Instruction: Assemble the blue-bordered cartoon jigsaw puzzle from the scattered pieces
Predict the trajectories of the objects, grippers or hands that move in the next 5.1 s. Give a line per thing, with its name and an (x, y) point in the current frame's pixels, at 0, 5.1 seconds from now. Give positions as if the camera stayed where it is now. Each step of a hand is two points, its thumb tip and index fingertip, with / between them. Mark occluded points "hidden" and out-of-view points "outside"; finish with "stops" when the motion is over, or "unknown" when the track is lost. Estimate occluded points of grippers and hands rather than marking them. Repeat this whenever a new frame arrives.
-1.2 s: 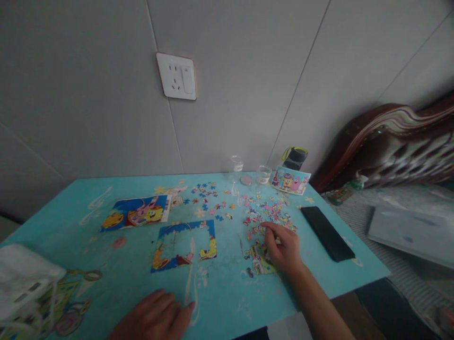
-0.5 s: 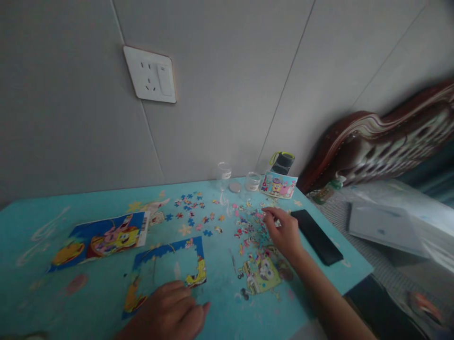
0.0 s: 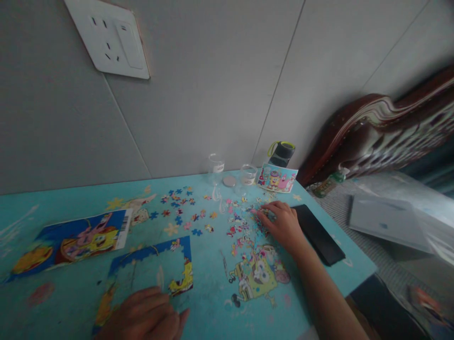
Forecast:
right hand: (260, 214)/(261, 210) (281, 210)/(280, 206)

